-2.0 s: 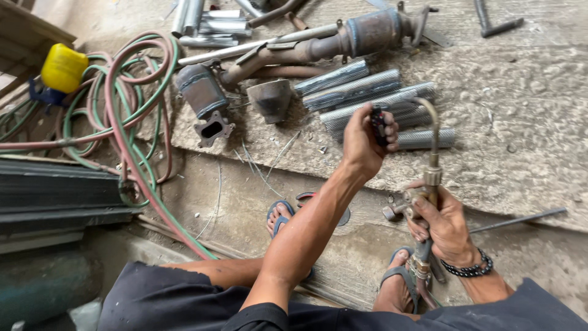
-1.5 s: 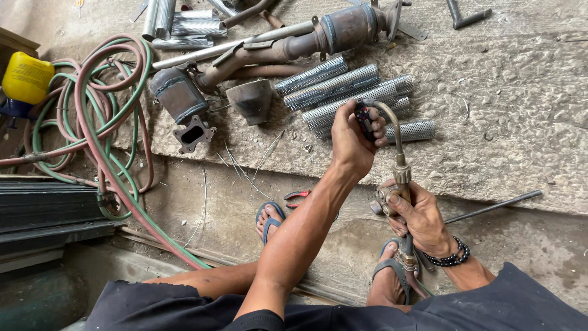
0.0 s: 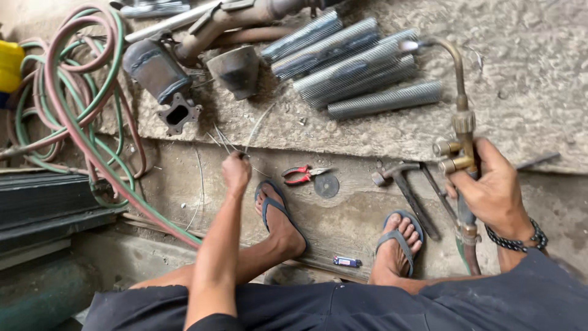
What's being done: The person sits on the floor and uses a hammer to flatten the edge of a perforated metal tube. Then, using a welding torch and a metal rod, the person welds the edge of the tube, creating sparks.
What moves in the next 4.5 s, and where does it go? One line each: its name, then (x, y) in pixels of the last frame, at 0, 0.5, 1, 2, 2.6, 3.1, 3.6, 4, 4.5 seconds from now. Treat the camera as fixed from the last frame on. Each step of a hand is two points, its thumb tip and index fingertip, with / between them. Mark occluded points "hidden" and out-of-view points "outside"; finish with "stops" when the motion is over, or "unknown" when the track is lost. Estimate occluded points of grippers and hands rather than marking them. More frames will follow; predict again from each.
brass gas welding torch: (465, 143) (489, 120) (473, 119) (468, 117) (465, 117) (464, 117) (464, 116) stops
thin metal filler rod: (258, 125) (241, 71) (330, 80) (347, 77) (347, 77) (348, 76) (346, 76) stops
left hand: (243, 156)/(246, 155) (219, 105)/(222, 101) (329, 93)/(330, 88) (338, 92)/(339, 86) (340, 92)/(340, 87) (340, 92)/(340, 88) (339, 92)/(338, 88) stops
right hand: (451, 167)/(447, 150) (469, 138)/(469, 136) (478, 111)/(463, 137) (470, 109)/(462, 136) (468, 111)/(459, 137) (466, 112)/(458, 137) (466, 112)/(458, 137) stops

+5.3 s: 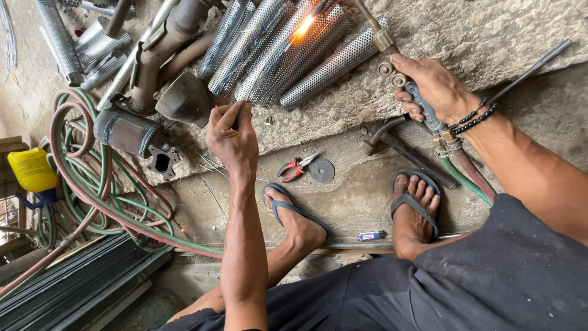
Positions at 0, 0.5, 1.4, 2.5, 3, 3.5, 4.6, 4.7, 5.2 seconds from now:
brass gas welding torch: (396, 63) (394, 64) (388, 67) (382, 70) (379, 74) (377, 76) (297, 144) (294, 144) (300, 136)
thin metal filler rod: (266, 71) (266, 70) (262, 75) (259, 81) (258, 82) (257, 87) (209, 146) stops
left hand: (247, 104)/(245, 100) (248, 104)/(246, 101) (246, 109)/(243, 105) (243, 114)/(241, 109) (241, 116)/(240, 112) (241, 118)/(239, 115) (205, 179)/(204, 176) (205, 178)/(204, 175) (205, 174)/(204, 170)
right hand: (393, 59)/(401, 86) (392, 60)/(400, 88) (387, 64)/(397, 90) (381, 67)/(388, 96) (378, 69)/(386, 98) (374, 71)/(384, 98) (294, 136)/(299, 161) (291, 135)/(297, 160) (297, 129)/(304, 153)

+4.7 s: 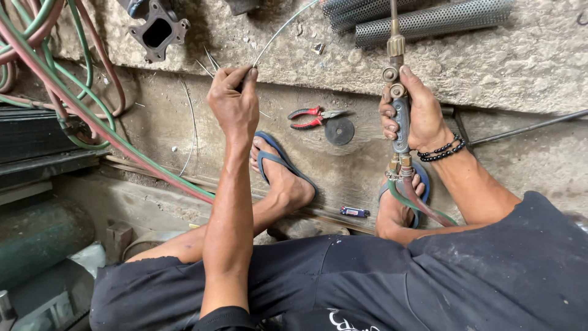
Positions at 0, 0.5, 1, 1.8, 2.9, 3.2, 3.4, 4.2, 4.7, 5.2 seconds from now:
brass gas welding torch: (397, 74) (397, 71) (397, 71) (395, 70) (389, 74) (389, 74) (389, 73) (386, 74) (431, 58) (458, 58)
thin metal filler rod: (279, 30) (286, 27) (290, 27) (288, 26) (283, 31) (283, 32) (283, 32) (282, 31) (244, 17) (282, 17)
left hand: (254, 69)/(255, 63) (260, 62)/(261, 56) (263, 61)/(264, 56) (261, 61)/(262, 55) (259, 64)/(260, 58) (259, 64)/(259, 59) (259, 64)/(259, 59) (257, 64)/(258, 60) (239, 75)/(239, 65) (279, 80)/(273, 67)
right hand: (404, 61)/(384, 95) (401, 60)/(387, 93) (400, 59)/(387, 91) (397, 62)/(386, 94) (392, 63)/(382, 94) (391, 63)/(381, 94) (391, 62)/(381, 93) (388, 62)/(378, 94) (446, 50)/(412, 85) (474, 50)/(436, 83)

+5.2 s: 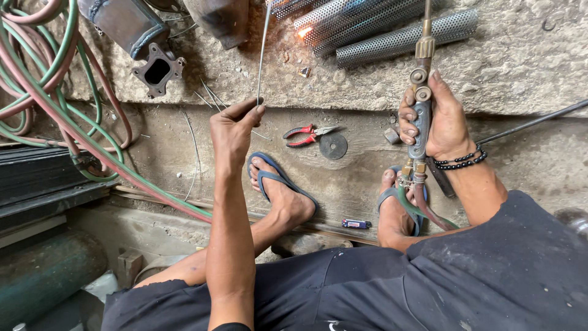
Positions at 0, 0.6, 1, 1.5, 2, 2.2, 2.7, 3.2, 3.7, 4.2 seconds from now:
brass gas welding torch: (423, 75) (392, 85) (386, 87) (385, 87) (384, 87) (383, 87) (382, 88) (382, 87) (378, 87) (389, 85)
thin metal filler rod: (262, 53) (281, 57) (282, 59) (280, 58) (280, 59) (279, 59) (279, 61) (278, 59) (276, 59) (268, 53)
left hand: (264, 108)/(258, 97) (259, 92)/(261, 85) (262, 91)/(263, 85) (260, 90)/(262, 85) (260, 91)/(262, 85) (261, 92)/(262, 86) (259, 93)/(261, 86) (258, 91)/(259, 86) (255, 93)/(256, 87) (246, 91)/(248, 85)
right hand: (435, 68)/(407, 99) (396, 75)/(384, 104) (388, 78)/(380, 108) (387, 78)/(379, 108) (386, 80)/(378, 108) (386, 79)/(378, 109) (384, 80)/(377, 108) (383, 80)/(376, 108) (380, 82)/(373, 110) (395, 73)/(380, 103)

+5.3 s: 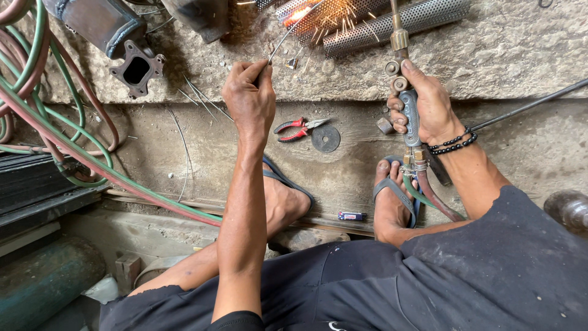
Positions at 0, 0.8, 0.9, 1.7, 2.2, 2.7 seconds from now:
brass gas welding torch: (402, 66) (399, 68) (399, 67) (394, 69) (392, 69) (389, 70)
thin metal filler rod: (288, 32) (285, 34) (284, 35) (280, 38) stops
right hand: (405, 62)/(400, 87) (402, 63)/(397, 90) (403, 63)/(397, 90) (397, 65)/(390, 81) (395, 65)/(392, 90) (392, 66)/(387, 87)

